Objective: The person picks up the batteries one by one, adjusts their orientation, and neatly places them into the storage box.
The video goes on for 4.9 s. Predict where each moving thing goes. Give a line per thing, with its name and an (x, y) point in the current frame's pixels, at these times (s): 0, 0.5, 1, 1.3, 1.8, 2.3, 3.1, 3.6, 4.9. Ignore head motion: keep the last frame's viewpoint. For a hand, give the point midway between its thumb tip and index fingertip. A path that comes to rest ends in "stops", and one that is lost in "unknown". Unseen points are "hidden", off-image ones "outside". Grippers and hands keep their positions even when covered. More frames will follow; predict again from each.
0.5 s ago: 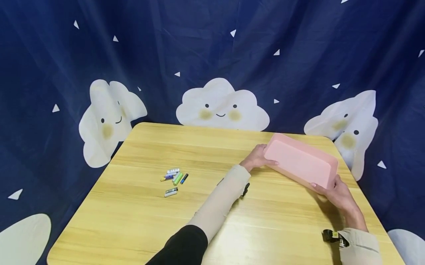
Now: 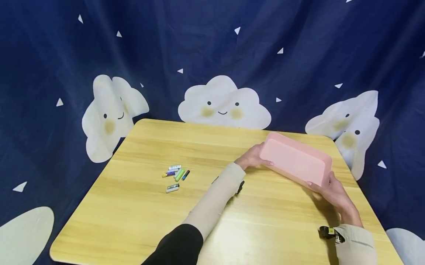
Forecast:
pink storage box: (295, 160) (285, 157) (275, 155) (268, 153) (257, 153) (246, 152) (236, 154) (231, 155) (232, 154)
left hand: (271, 154) (263, 152) (254, 153) (247, 153) (236, 154) (226, 154) (215, 156) (210, 158) (210, 158)
right hand: (318, 176) (312, 173) (298, 168) (290, 165) (279, 162) unknown

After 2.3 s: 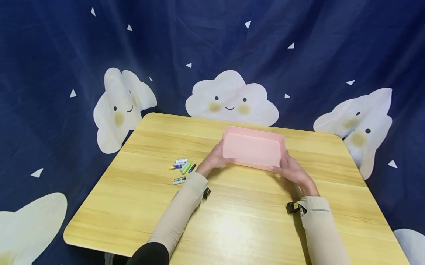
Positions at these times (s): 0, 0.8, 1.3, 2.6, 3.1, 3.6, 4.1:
pink storage box: (253, 148) (243, 150) (238, 150) stops
left hand: (233, 150) (222, 151) (217, 153) (217, 153) (215, 150) (197, 148) (191, 167)

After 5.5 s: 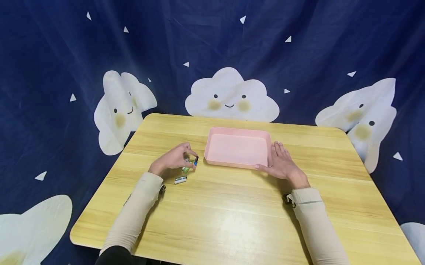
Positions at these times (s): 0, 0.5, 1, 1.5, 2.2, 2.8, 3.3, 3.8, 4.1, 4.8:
black and blue battery: (196, 161) (200, 148) (204, 141) (208, 138) (210, 142) (210, 144) stops
left hand: (195, 163) (199, 150) (203, 141) (208, 139) (211, 144) (209, 148) (208, 149) (210, 144) (204, 142) (191, 153)

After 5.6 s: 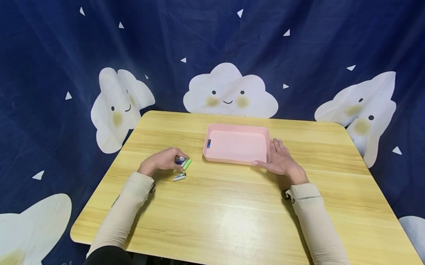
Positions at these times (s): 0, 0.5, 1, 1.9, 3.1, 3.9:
green battery: (187, 164) (188, 164) (191, 162) (195, 153) (207, 138) (213, 140)
left hand: (185, 166) (188, 166) (190, 166) (194, 155) (206, 139) (213, 141)

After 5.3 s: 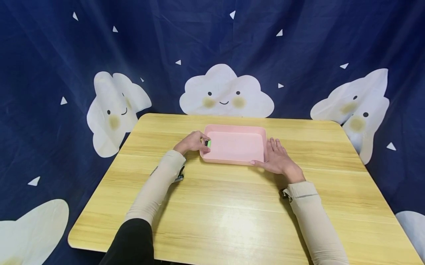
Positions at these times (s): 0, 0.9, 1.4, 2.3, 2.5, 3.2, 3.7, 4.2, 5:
slim white battery: (181, 164) (181, 164) (181, 164) (181, 164) (181, 164) (181, 164) (184, 164) (187, 163) (198, 147)
left hand: (209, 147) (209, 143) (202, 133) (181, 143) (181, 150) (181, 166) (184, 168) (186, 167) (198, 147)

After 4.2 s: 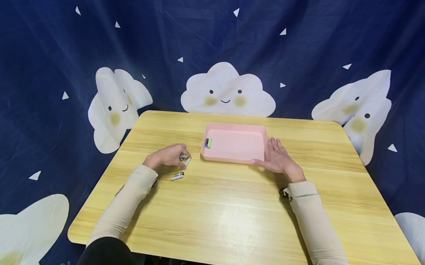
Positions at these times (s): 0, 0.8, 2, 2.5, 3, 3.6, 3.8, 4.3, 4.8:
slim white battery: (188, 161) (200, 145) (212, 138) (213, 140) stops
left hand: (187, 165) (199, 145) (212, 138) (213, 141) stops

